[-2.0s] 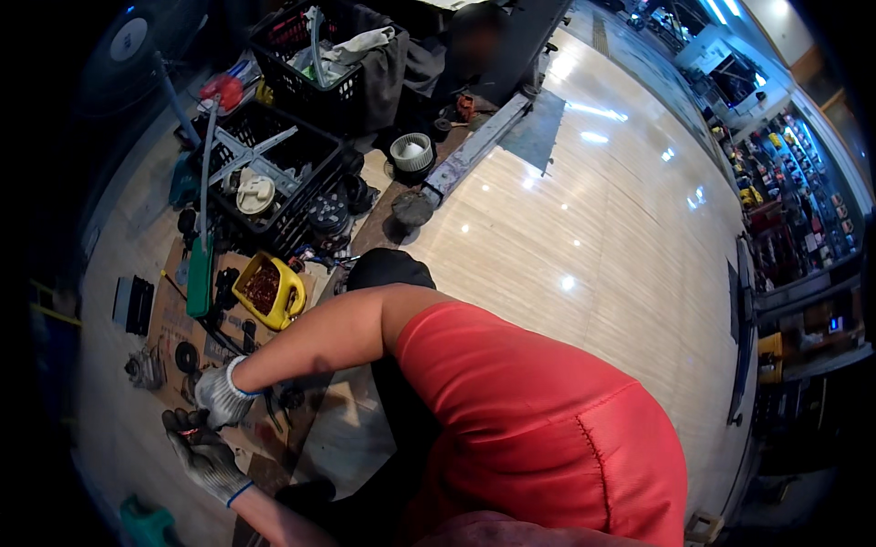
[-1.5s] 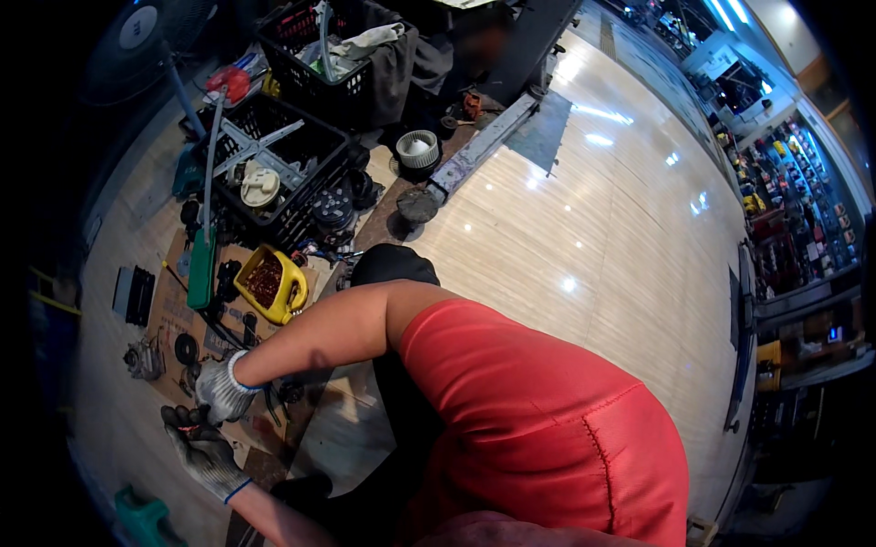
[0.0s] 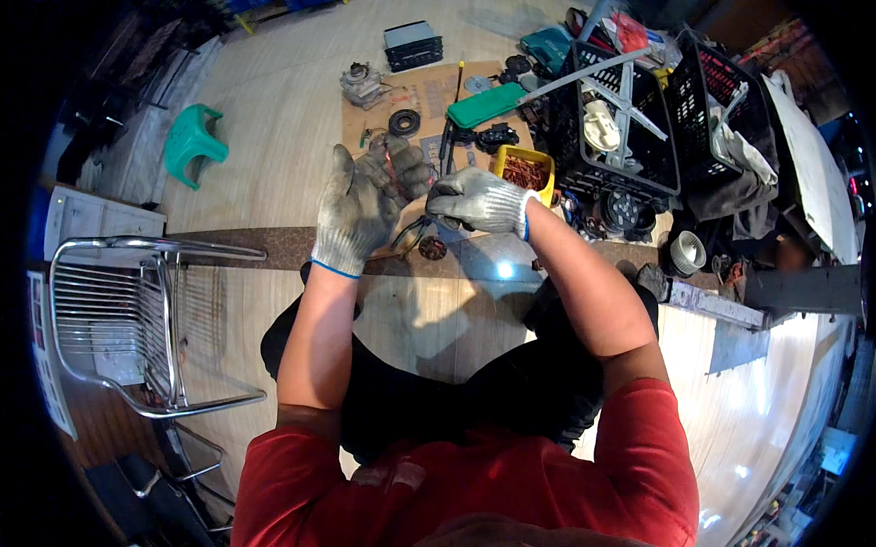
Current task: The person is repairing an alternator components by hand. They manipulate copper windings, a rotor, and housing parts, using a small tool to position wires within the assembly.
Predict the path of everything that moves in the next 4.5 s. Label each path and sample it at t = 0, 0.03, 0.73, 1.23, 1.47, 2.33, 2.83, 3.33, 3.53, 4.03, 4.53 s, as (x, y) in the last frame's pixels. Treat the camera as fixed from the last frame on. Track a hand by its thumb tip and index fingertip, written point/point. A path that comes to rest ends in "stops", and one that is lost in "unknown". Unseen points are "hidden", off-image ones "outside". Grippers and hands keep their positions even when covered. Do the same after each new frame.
bundle of copper wire: (390, 167) (396, 167) (413, 180) (379, 187) (375, 180) (398, 201) hidden hidden hidden (374, 170) (408, 181)
left hand: (334, 146)/(408, 144) (338, 147)/(412, 151) (400, 175)/(413, 178) (351, 154)/(369, 158) (340, 150)/(359, 153) (379, 177)/(401, 182) (341, 177)/(354, 190) (311, 145)/(323, 158) (330, 145)/(341, 158) (363, 149)/(378, 164) (394, 173)/(408, 188)
right hand: (432, 207)/(440, 212) (435, 209)/(442, 211) (452, 172)/(440, 172) (487, 128)/(496, 134) (497, 160)/(483, 140) (478, 150)/(479, 129) (628, 116)/(622, 108) (592, 174)/(586, 150) (569, 130)/(582, 93) (415, 238)/(403, 231) (424, 186)/(432, 189)

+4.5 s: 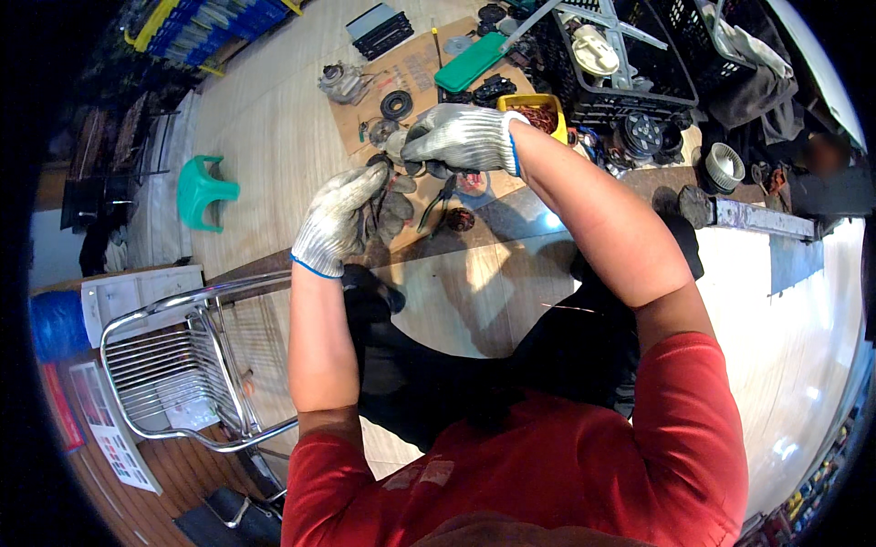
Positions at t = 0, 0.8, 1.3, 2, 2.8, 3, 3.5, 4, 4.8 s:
bundle of copper wire: (390, 167) (365, 155) (365, 152) (357, 161) (396, 165) (397, 162) (368, 157) (358, 166) (410, 186)
left hand: (372, 164)/(394, 173) (335, 147)/(367, 128) (332, 147)/(359, 120) (330, 152)/(356, 131) (393, 175)/(400, 172) (391, 168)/(400, 163) (358, 152)/(376, 137) (334, 147)/(360, 129) (393, 191)/(403, 189)
right hand: (406, 167)/(420, 166) (406, 200)/(393, 189) (410, 195)/(400, 186) (410, 193)/(404, 186) (409, 165)/(421, 180) (410, 150)/(415, 162) (403, 187)/(402, 191) (409, 201)/(411, 192) (435, 174)/(438, 180)

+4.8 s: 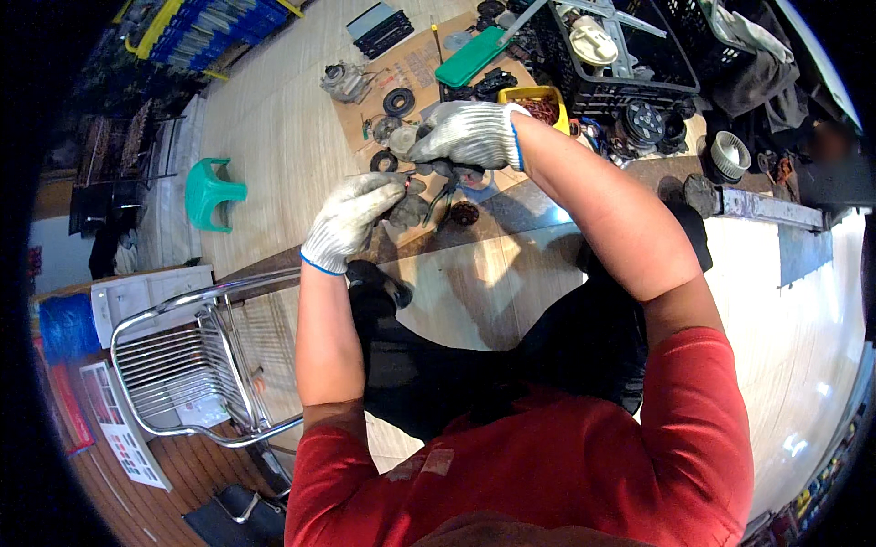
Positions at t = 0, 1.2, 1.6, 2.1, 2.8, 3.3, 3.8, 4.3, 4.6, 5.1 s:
bundle of copper wire: (408, 179) (361, 152) (352, 163) (410, 177) (366, 157) (351, 177) (370, 166) (399, 171) (403, 167) (377, 155)
left hand: (391, 184)/(402, 182) (328, 142)/(355, 121) (322, 149)/(354, 136) (392, 176)/(403, 173) (331, 147)/(357, 128) (323, 149)/(346, 140) (320, 151)/(340, 163) (372, 168)/(398, 167) (381, 167)/(410, 162) (346, 147)/(382, 131)
right hand: (432, 166)/(435, 172) (404, 178)/(398, 179) (410, 188)/(418, 183) (412, 150)/(443, 147) (403, 182)/(408, 183) (415, 193)/(428, 187) (427, 174)/(436, 176) (414, 156)/(443, 160) (405, 150)/(432, 152) (401, 174)/(405, 171)

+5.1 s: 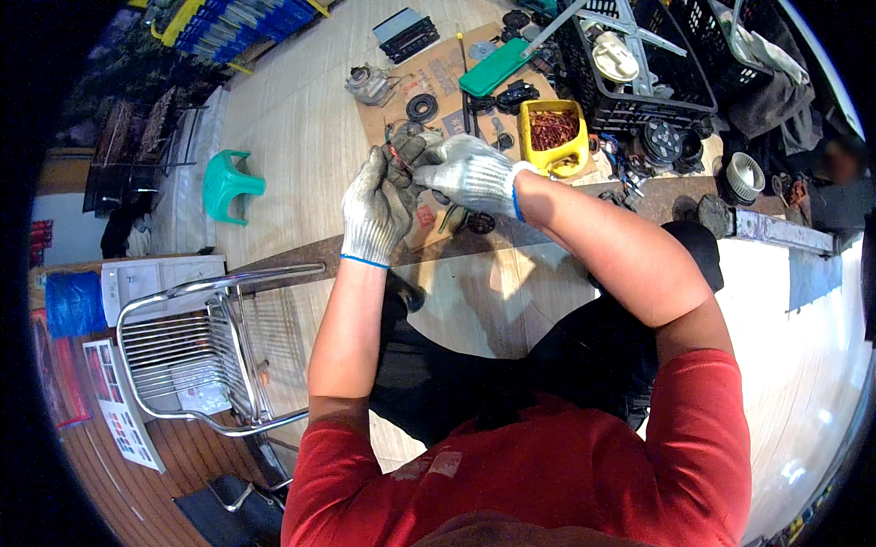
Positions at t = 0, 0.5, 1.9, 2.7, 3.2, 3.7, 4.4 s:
bundle of copper wire: (400, 159) (395, 163) (385, 170) (432, 181) (405, 165) (390, 157) (379, 165)
left hand: (369, 148)/(405, 135) (369, 150)/(396, 134) (358, 152)/(373, 136) (417, 191)/(429, 183) (384, 159)/(409, 143) (352, 148)/(390, 128) (343, 153)/(372, 132)
right hand: (422, 179)/(425, 176) (429, 190)/(437, 188) (430, 199)/(433, 191) (439, 165)/(463, 173) (423, 177)/(418, 168) (426, 199)/(421, 191) (433, 193)/(428, 194)

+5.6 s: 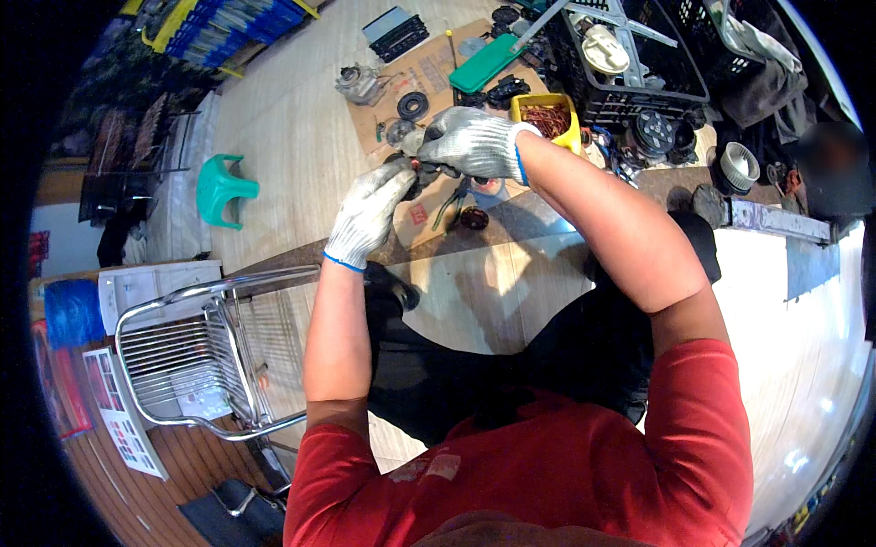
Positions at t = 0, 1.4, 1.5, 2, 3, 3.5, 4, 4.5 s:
bundle of copper wire: (413, 164) (419, 173) (418, 172) (385, 154) (388, 156) (390, 168) (406, 177) (415, 171)
left hand: (406, 175)/(413, 168) (410, 182)/(416, 177) (410, 183)/(417, 176) (366, 145)/(387, 128) (349, 137)/(374, 131) (350, 144)/(375, 140) (376, 152)/(400, 153) (410, 170)/(423, 178)
right hand: (417, 168)/(431, 156) (426, 168)/(448, 161) (425, 167)/(448, 161) (408, 187)/(412, 184) (417, 193)/(419, 189) (418, 199)/(431, 196) (427, 196)/(445, 198) (432, 178)/(456, 179)

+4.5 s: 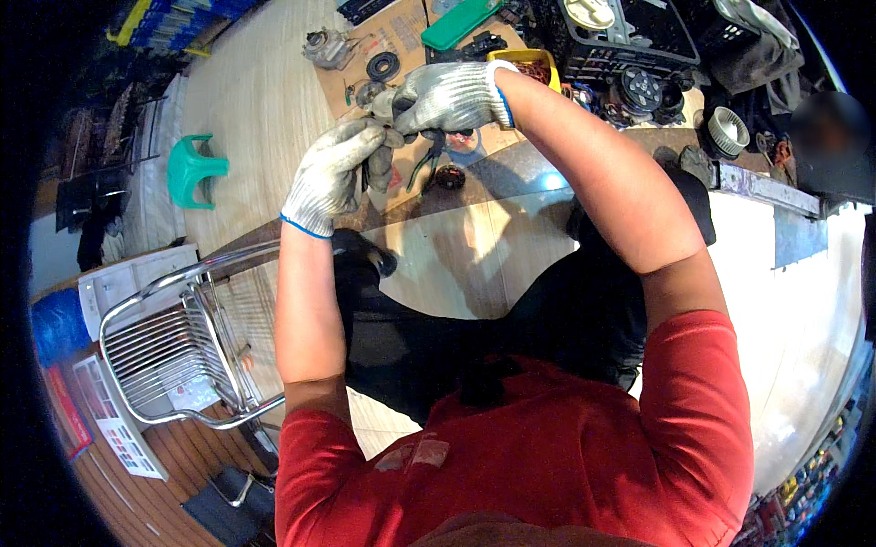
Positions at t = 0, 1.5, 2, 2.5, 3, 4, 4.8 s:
bundle of copper wire: (383, 126) (335, 98) (355, 98) (362, 90) (363, 87) (363, 82) (379, 80)
left hand: (378, 125)/(392, 134) (327, 110)/(352, 100) (346, 103)/(361, 100) (349, 99)/(338, 82) (354, 104)/(355, 95) (364, 101)/(368, 107) (377, 96)/(396, 97)
right hand: (401, 132)/(428, 132) (377, 93)/(366, 88) (374, 112)/(374, 107) (372, 103)/(378, 95) (370, 90)/(391, 88) (364, 66)/(383, 66) (396, 80)/(368, 66)

